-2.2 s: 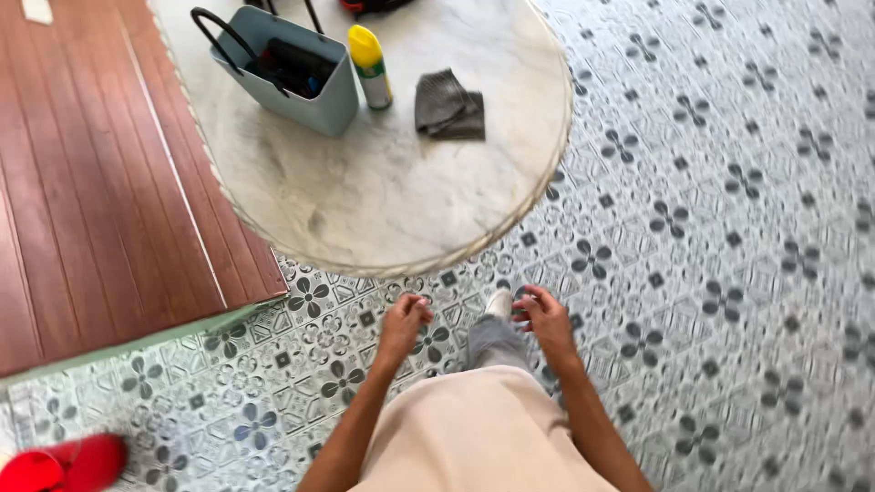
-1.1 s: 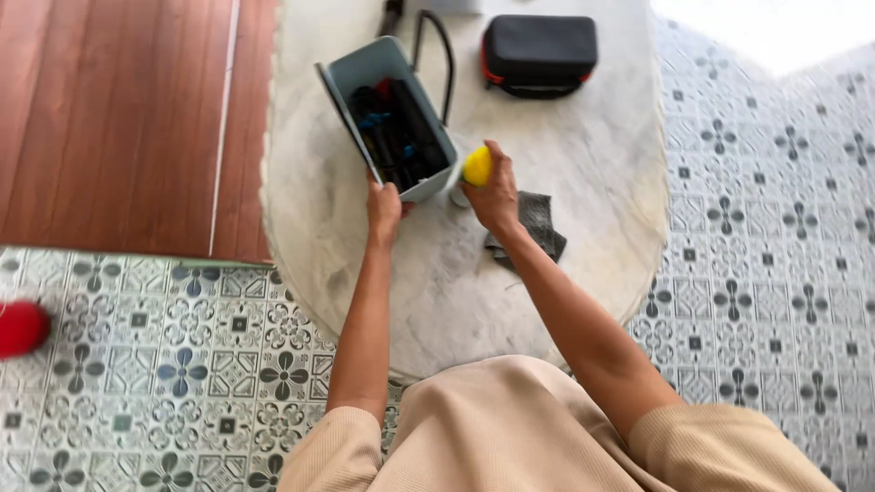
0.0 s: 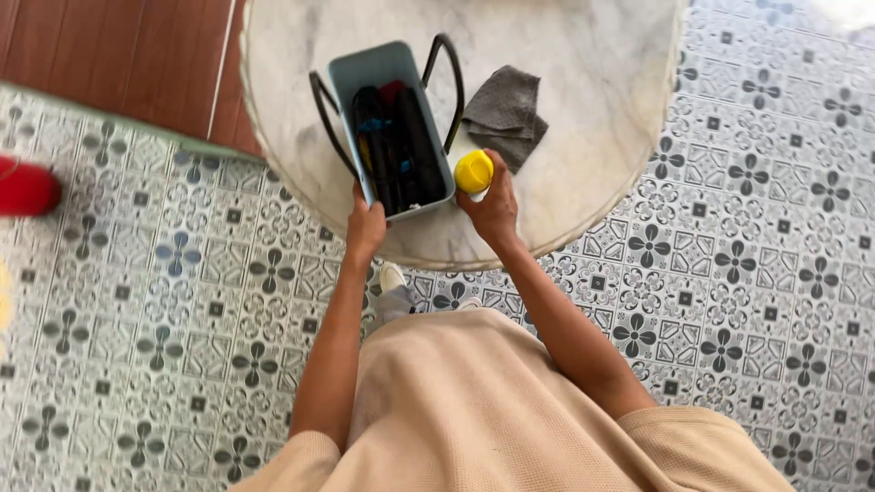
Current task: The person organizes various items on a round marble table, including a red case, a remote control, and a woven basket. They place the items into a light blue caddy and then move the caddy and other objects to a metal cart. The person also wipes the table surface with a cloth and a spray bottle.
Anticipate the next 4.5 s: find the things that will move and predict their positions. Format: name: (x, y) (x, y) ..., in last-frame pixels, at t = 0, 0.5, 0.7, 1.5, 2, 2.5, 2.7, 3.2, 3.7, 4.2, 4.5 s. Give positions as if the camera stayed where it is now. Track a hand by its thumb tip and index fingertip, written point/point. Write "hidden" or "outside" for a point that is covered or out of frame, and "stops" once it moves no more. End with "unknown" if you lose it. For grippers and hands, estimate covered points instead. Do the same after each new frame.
light blue caddy with black handles: (391, 131) (378, 134) (386, 131) (413, 116) (424, 109) (434, 124) (432, 116) (430, 106) stops
yellow spray can: (474, 175) (472, 146) (469, 111) (488, 48) stops
grey cloth: (506, 116) (506, 116) (506, 116) (504, 118) (519, 133) (510, 130) stops
left hand: (377, 205)/(359, 179) (377, 211)/(358, 181) (361, 202)/(353, 172) (387, 178)/(373, 158) (389, 172)/(382, 156) (397, 184)/(391, 165) (392, 178)/(387, 161) (456, 181)/(430, 174) (638, 107)/(639, 100) outside outside
right hand: (454, 193)/(486, 152) (447, 168)/(480, 139) (438, 125)/(475, 100) (525, 118)/(539, 102) (517, 140)/(537, 137) (512, 199)/(519, 187) (526, 196)/(530, 184) (645, 173)/(641, 160) (681, 95)/(677, 80) outside outside

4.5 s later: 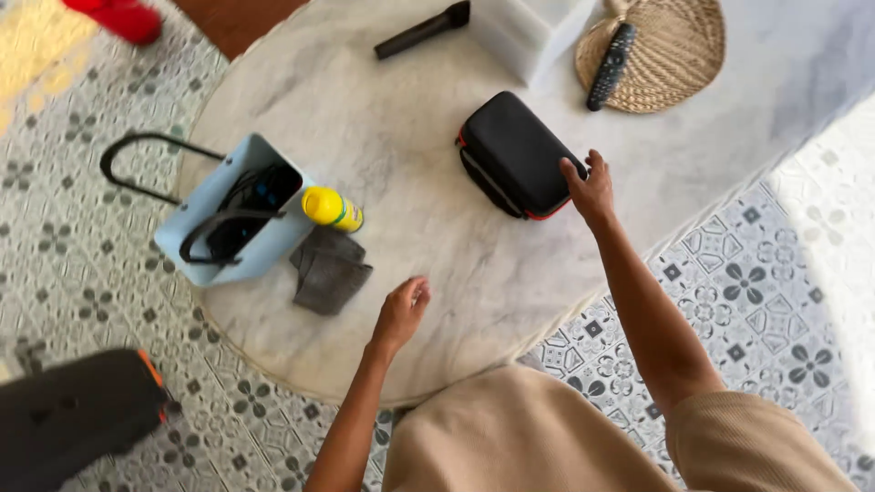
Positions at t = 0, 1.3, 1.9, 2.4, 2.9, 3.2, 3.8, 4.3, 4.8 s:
black zip case with red trim: (521, 154) (455, 210) (479, 228) (479, 228) (479, 228) (468, 202) (457, 199) stops
black wireless microphone: (422, 30) (422, 30) (422, 30) (416, 59) (453, 85) (446, 226) (462, 219) (439, 215) (414, 217)
left hand: (429, 290)/(428, 281) (462, 285)/(443, 257) (479, 151)/(469, 139) (434, 56)/(430, 14) (469, 89)/(452, 85) (461, 221)/(448, 223) (489, 234)/(464, 227) (431, 258)/(412, 247) (443, 256)/(422, 249)
right hand: (562, 159)/(591, 153) (522, 263)/(525, 232) (505, 110)/(505, 91) (514, 83)/(517, 69) (507, 94)/(514, 81) (513, 139)/(511, 139) (470, 227)/(471, 213) (436, 225)/(436, 207) (423, 240)/(413, 207)

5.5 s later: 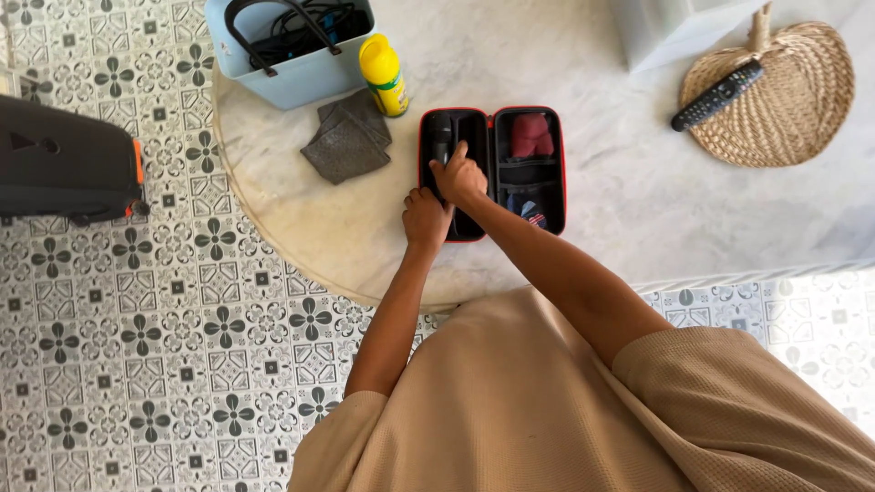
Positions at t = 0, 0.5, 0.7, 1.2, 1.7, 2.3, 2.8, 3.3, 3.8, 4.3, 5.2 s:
black zip case with red trim: (492, 174) (495, 177) (504, 191) (568, 168) (568, 168) (568, 168) (568, 168) (568, 168) (568, 168) (520, 116) (475, 130)
black wireless microphone: (442, 167) (446, 188) (489, 191) (489, 191) (489, 191) (489, 191) (489, 191) (489, 191) (489, 191) (489, 191) hidden
black wireless microphone with orange logo: outside outside outside outside outside outside (794, 142) (554, 237) (498, 139) (489, 123) hidden
left hand: (453, 203)/(428, 198) (441, 208)/(431, 203) (460, 226)/(449, 212) (695, 209)/(698, 190) (782, 115)/(770, 107) (811, 104)/(804, 92) (830, 169)/(782, 152) (580, 249)/(558, 241) (505, 201)/(480, 187) (495, 189)/(484, 176) (456, 156)/(442, 160)
right hand: (433, 164)/(465, 145) (438, 169)/(442, 127) (494, 208)/(494, 182) (737, 187)/(745, 176) (811, 42)/(816, 28) (790, 12)/(802, 0) (804, 198)/(806, 180) (594, 269)/(579, 233) (508, 127)/(491, 129) (516, 134)/(505, 113) (482, 156)/(506, 123)

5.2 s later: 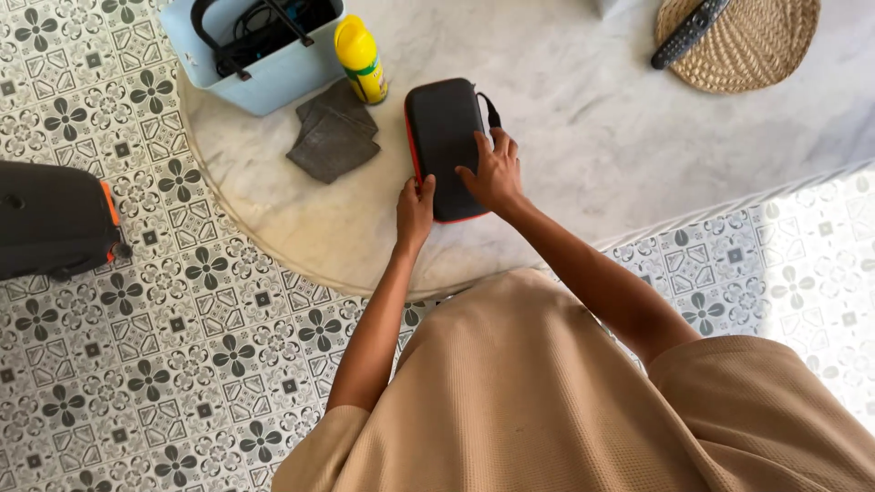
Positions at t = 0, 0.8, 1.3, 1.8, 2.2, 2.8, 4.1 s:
black zip case with red trim: (448, 149) (450, 165) (480, 170) (476, 190) (481, 192) (466, 176) (445, 157)
left hand: (434, 176)/(420, 179) (435, 195)/(420, 192) (484, 216)/(479, 232) (399, 195)/(411, 203) (421, 229)/(445, 238) (436, 230)/(434, 233) (483, 162)/(456, 123)
right hand: (459, 171)/(477, 135) (473, 187)/(487, 160) (474, 117)/(481, 88) (532, 170)/(531, 180) (560, 149)/(533, 188) (540, 157)/(531, 176) (373, 173)/(381, 175)

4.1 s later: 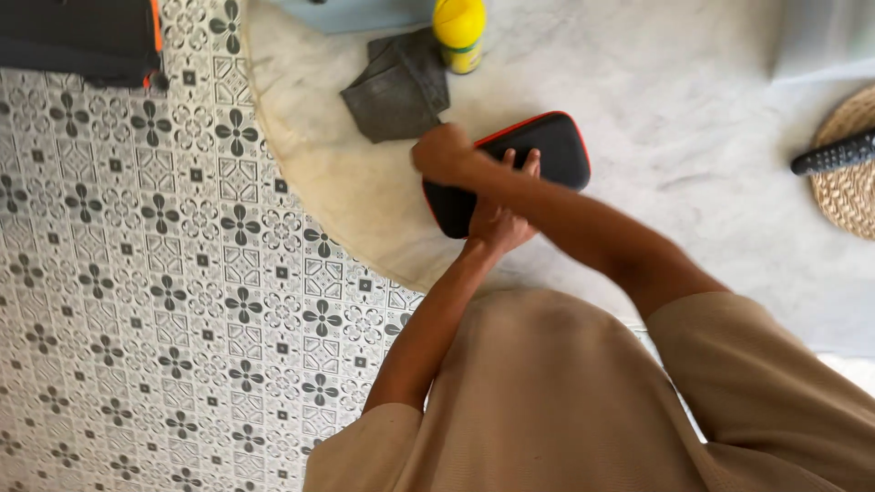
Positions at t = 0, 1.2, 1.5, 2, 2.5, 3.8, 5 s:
black zip case with red trim: (509, 172) (514, 150) (521, 173) (523, 182) (523, 182) (547, 175) (520, 166)
black remote control: (834, 154) (834, 154) (834, 154) (834, 154) (866, 133) (649, 216) (579, 192)
left hand: (545, 207)/(535, 158) (512, 274)/(513, 276) (504, 286)/(511, 279) (694, 297)/(698, 292) (795, 263)/(792, 256) (531, 233)/(538, 229) (446, 176)/(440, 177)
right hand: (427, 155)/(435, 158) (478, 184)/(494, 146) (541, 249)/(546, 233) (778, 232)/(804, 227) outside (674, 213)/(654, 200) (607, 174)/(582, 167)

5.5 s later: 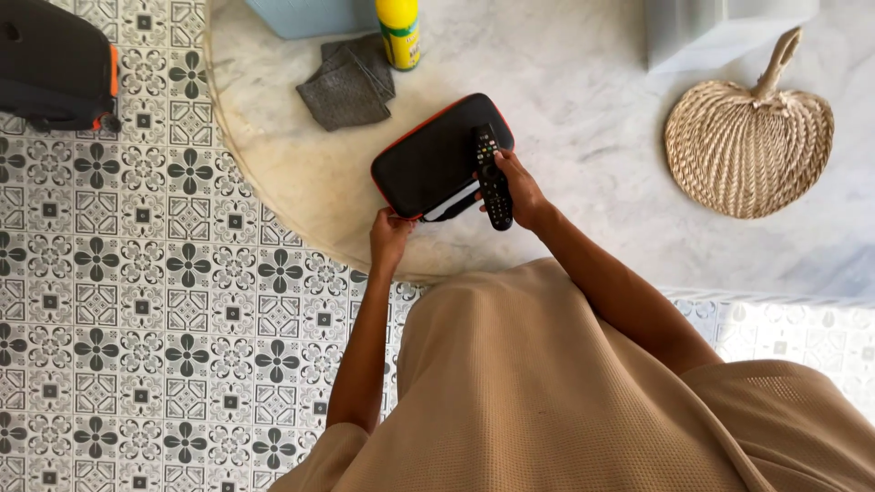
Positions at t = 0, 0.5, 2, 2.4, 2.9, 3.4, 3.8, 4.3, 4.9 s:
light blue caddy with black handles: (312, 16) (312, 16) outside (633, 136) (629, 151) (635, 150) (643, 150) (642, 139) (657, 135)
black zip case with red trim: (440, 157) (452, 161) (478, 161) stops
black remote control: (492, 178) (510, 184) (613, 116) (644, 160) (645, 142) (650, 140) (654, 137) stops
left hand: (413, 222)/(403, 209) (414, 194)/(408, 182) (593, 2)/(595, 41) (630, 124)/(614, 167) (623, 136)/(609, 178) (626, 138)/(609, 176) (632, 139)/(610, 176) (634, 132)/(632, 150) (747, 184)/(761, 167)
right hand: (500, 152)/(489, 149) (515, 174)/(510, 164) (660, 97)/(638, 72) (679, 146)/(668, 137) (689, 115)/(657, 126) (625, 154)/(689, 125) (613, 168)/(654, 136) (639, 171)/(648, 150) (745, 213)/(733, 221)

